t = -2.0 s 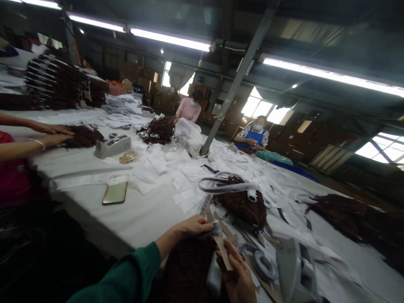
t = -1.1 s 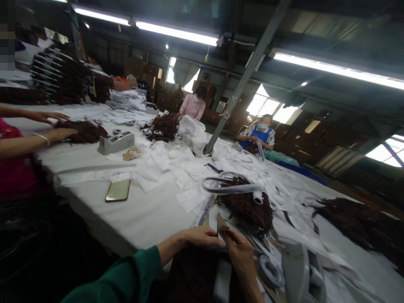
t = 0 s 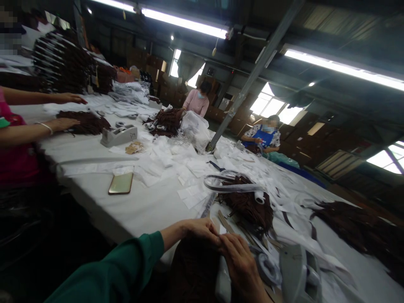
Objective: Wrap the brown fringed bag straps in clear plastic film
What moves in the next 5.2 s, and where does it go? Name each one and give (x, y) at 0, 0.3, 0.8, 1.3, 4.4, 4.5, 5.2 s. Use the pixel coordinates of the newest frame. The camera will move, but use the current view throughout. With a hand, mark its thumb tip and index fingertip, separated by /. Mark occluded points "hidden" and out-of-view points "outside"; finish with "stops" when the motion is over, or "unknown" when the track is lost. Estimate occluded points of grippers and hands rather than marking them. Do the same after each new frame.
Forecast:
small roll of clear plastic film: hidden hidden (225, 241) hidden (214, 228) stops
left hand: (221, 244)/(215, 245) (220, 232)/(215, 238) (226, 248)/(216, 249) (228, 249)/(228, 253) (216, 230)/(210, 234) stops
right hand: (225, 246)/(220, 236) (221, 247)/(218, 235) (223, 247)/(222, 229) (232, 238)/(230, 229) unknown

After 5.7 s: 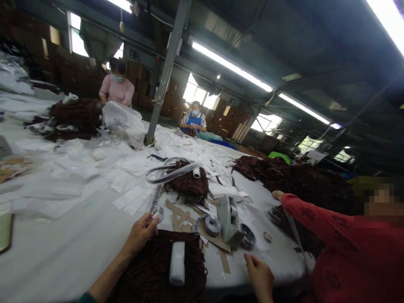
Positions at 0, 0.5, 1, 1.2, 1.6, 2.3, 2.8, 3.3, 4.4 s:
left hand: (160, 216)/(157, 222) (161, 215)/(158, 218) (160, 214)/(157, 217) (159, 212)/(158, 217) (154, 207)/(156, 218) (150, 209)/(152, 219) (149, 211)/(150, 221) (159, 213)/(161, 221) (161, 215)/(162, 207)
right hand: (246, 250)/(244, 256) (168, 223)/(167, 229) (159, 211)/(166, 224) (160, 210)/(165, 222) (159, 214)/(160, 220) (159, 213)/(159, 214) (156, 213)/(160, 206) (162, 213)/(169, 203) (157, 213)/(163, 204)

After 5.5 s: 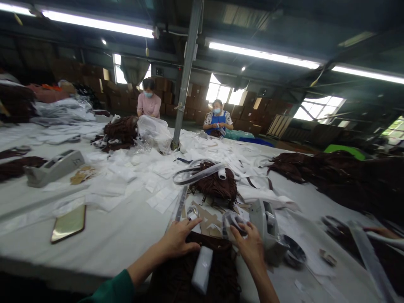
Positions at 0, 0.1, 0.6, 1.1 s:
large roll of clear plastic film: (235, 223) (229, 220) (207, 213) (206, 214)
right hand: (232, 227)/(236, 225) (224, 225)/(227, 223) (223, 217)/(223, 212) (213, 212)/(214, 210)

